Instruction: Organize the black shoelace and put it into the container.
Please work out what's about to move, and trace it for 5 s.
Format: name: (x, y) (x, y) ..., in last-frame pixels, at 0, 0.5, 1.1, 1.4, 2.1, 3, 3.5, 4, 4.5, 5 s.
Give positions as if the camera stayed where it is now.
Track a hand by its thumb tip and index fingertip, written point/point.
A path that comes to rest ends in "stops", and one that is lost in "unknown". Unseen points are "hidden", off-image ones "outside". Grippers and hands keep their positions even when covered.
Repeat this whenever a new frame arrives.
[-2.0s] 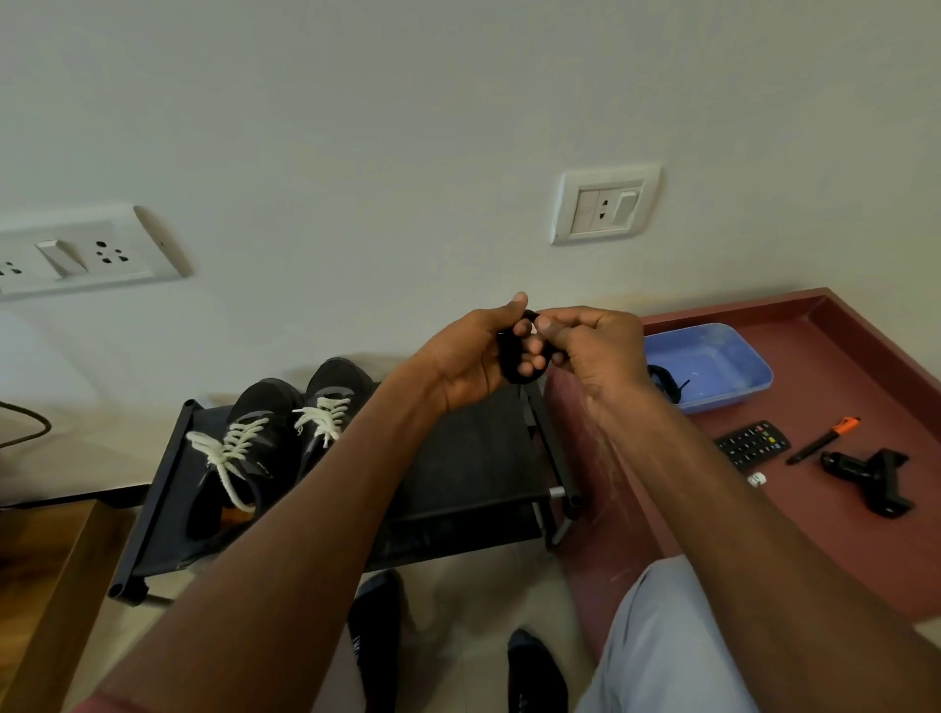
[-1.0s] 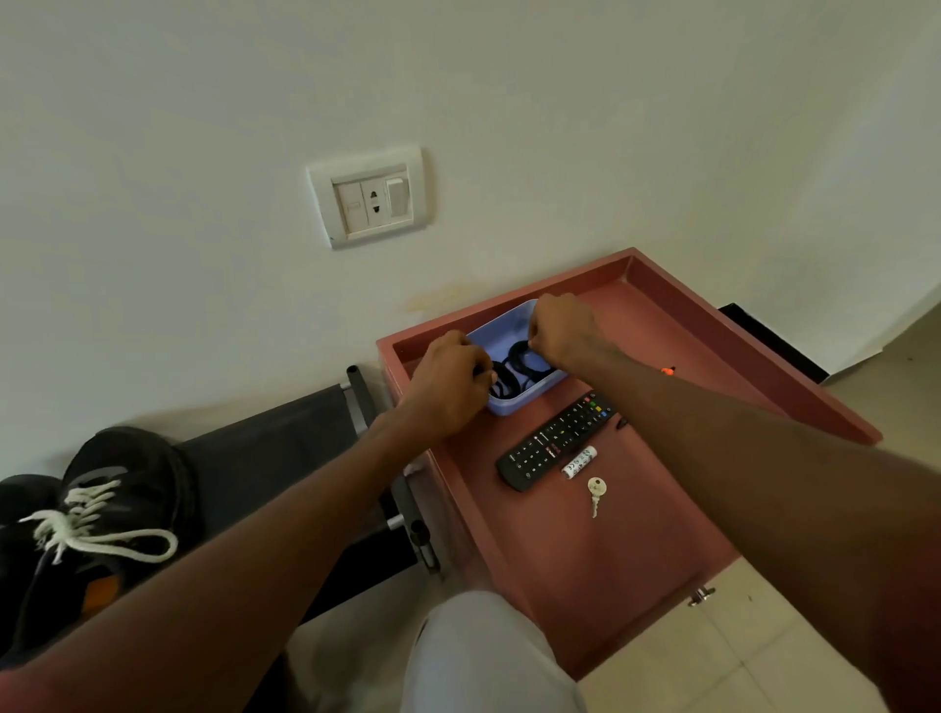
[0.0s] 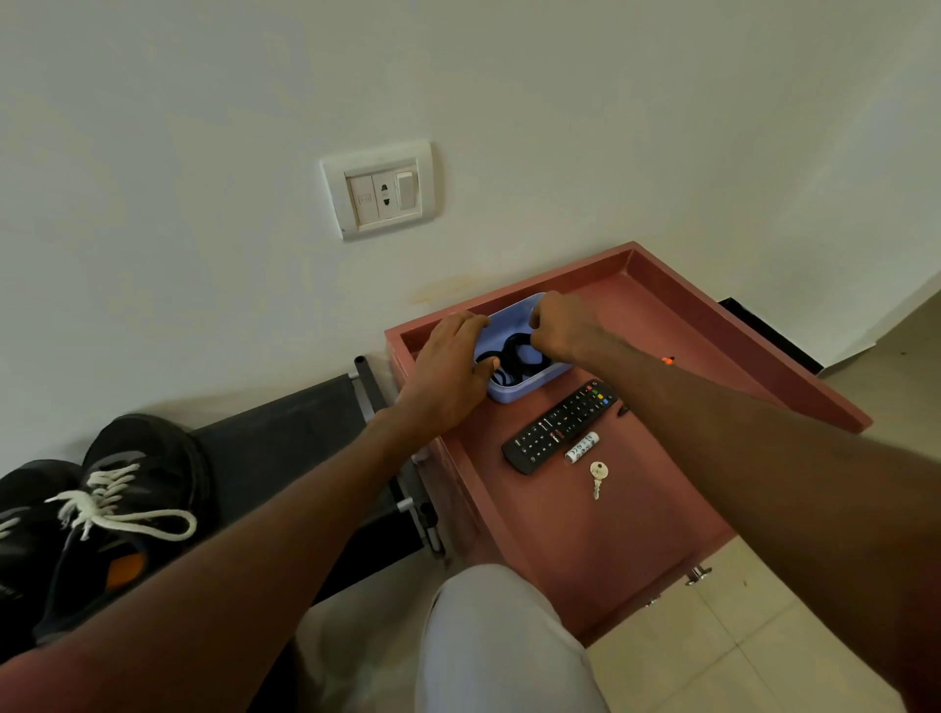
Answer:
reddish-brown drawer: hidden (676, 595) (733, 569) (738, 572) (809, 652) (783, 679) stops
black phone clamp: (688, 405) (688, 405) (688, 405) (688, 405) (688, 405) (694, 405) (820, 550) (740, 566) (773, 608) (773, 608)
small silver key: (598, 478) (598, 478) (598, 478) (598, 478) (598, 478) (598, 478) (598, 478) (598, 478) (599, 487) (628, 519)
left hand: (490, 358)/(482, 318) (525, 393)/(520, 350) (715, 689)/(695, 559) (753, 711)/(688, 559) outside/(774, 702) (648, 562)/(616, 478) (634, 554)/(607, 479) (623, 553)/(604, 486) (585, 524)/(583, 523) (583, 523)/(578, 523)
right hand: (554, 338)/(551, 335) (590, 331)/(568, 324) (693, 647)/(686, 569) (702, 649)/(692, 580) outside/(818, 679) (685, 412)/(704, 405) (829, 564)/(835, 566) (756, 571)/(766, 557) (615, 487)/(602, 472) (641, 524)/(689, 509)

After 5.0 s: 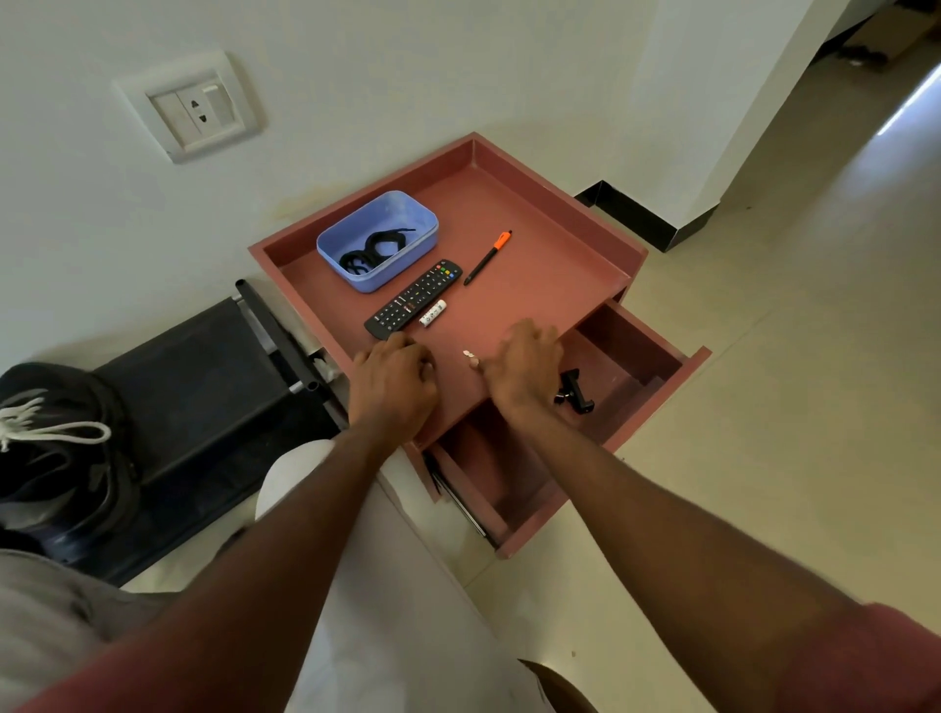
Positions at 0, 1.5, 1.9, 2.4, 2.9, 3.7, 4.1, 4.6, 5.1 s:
small silver key: (472, 359) (496, 444) stops
black remote control: (413, 298) (411, 299) (404, 298) (515, 328) (526, 455) (534, 454) stops
white battery: (432, 312) (432, 312) (432, 312) (432, 312) (432, 312) (435, 312) (506, 333) hidden hidden
left hand: (424, 362)/(427, 366) (401, 365)/(359, 314) (399, 365)/(365, 312) (408, 371)/(422, 342) (424, 368)/(436, 369) (417, 363)/(418, 369) (440, 364)/(428, 354) (524, 400)/(469, 330) (523, 401)/(472, 330)
right hand: (478, 359)/(512, 341) (431, 325)/(404, 289) (420, 315)/(396, 291) (509, 352)/(508, 308) (535, 453)/(522, 435) (458, 328)/(432, 305) (512, 336)/(514, 332) (585, 377)/(601, 377) (573, 293)/(573, 293)

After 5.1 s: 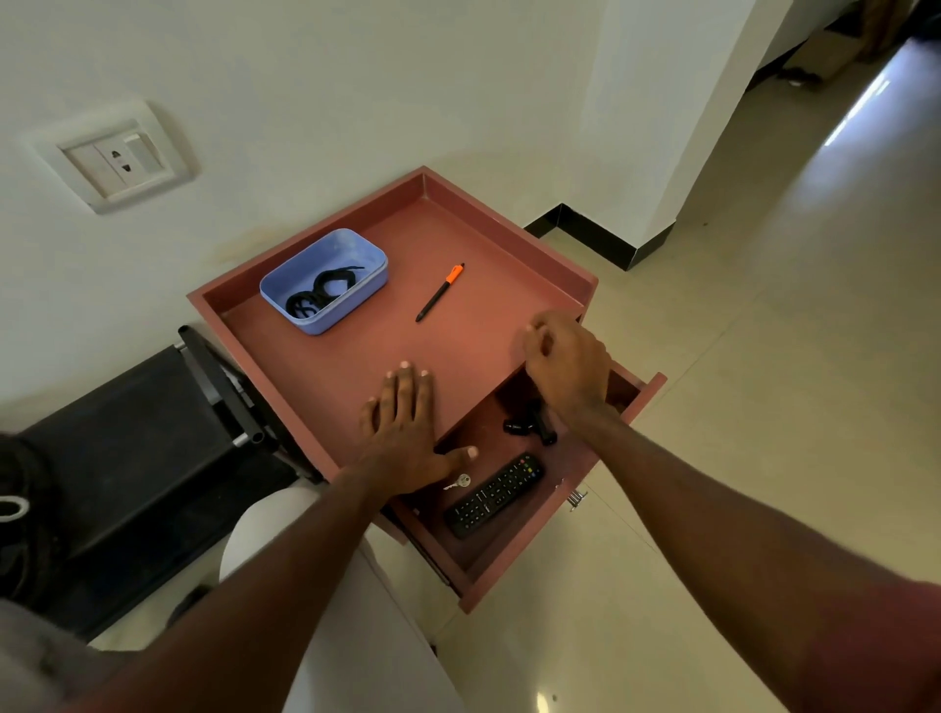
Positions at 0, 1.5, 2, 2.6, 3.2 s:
reddish-brown drawer: (518, 456) (518, 456) (525, 475) (510, 451) (477, 430)
black pen with orange cap: (440, 293) (474, 461) (498, 483) (498, 483) hidden
left hand: (477, 443)/(423, 370) (455, 418)/(423, 370) (535, 501)/(465, 403) (487, 513)/(425, 414) (433, 478)/(405, 404)
right hand: (522, 328)/(523, 328) (499, 449)/(501, 439) (555, 500)/(540, 404) (524, 472)/(508, 371) (484, 422)/(471, 377)

